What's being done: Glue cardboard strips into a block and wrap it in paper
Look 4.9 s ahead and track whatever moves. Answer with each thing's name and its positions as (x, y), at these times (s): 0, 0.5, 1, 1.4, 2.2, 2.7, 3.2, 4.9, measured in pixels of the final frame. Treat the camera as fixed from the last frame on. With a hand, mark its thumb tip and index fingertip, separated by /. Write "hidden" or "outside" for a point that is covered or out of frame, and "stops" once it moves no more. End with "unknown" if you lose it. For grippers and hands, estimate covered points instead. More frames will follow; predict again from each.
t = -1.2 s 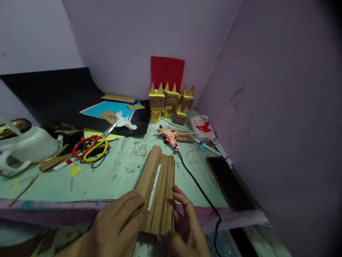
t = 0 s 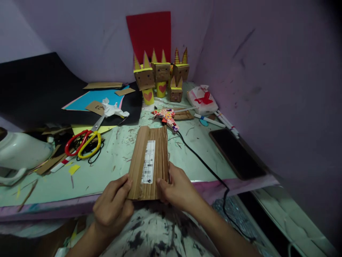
left hand: (125, 191)/(133, 182) (126, 192)/(142, 176) (126, 195)/(134, 191) (125, 190)/(134, 190) (129, 191)/(137, 192) (132, 191)/(140, 191) (134, 191)/(143, 188) unknown

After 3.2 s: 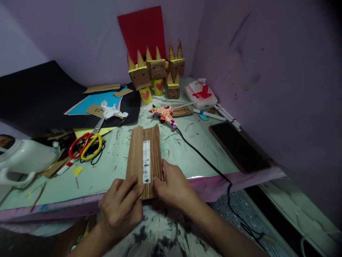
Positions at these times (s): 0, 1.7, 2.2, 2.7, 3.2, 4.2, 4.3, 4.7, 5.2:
creased cardboard piece with white label: (145, 162) hidden hidden (154, 164) (153, 163) (155, 163) (153, 162) (150, 164) (126, 128)

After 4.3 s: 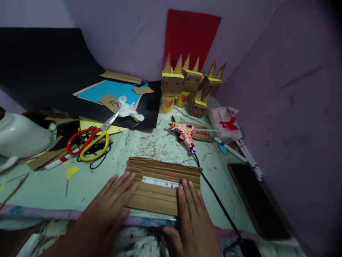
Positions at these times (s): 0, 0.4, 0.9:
creased cardboard piece with white label: (162, 187) (161, 191) (152, 148)
left hand: (121, 204)/(132, 183) (123, 175)/(122, 158) (109, 130)/(113, 131)
right hand: (167, 224)/(179, 188) (207, 201)/(216, 179) (193, 167)/(194, 141)

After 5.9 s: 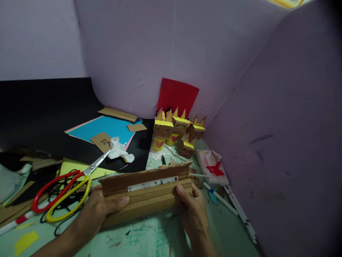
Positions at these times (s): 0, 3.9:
creased cardboard piece with white label: (147, 193) (140, 236)
left hand: (134, 194)/(135, 181) (98, 219)/(94, 222)
right hand: (179, 185)/(179, 178) outside/(202, 231)

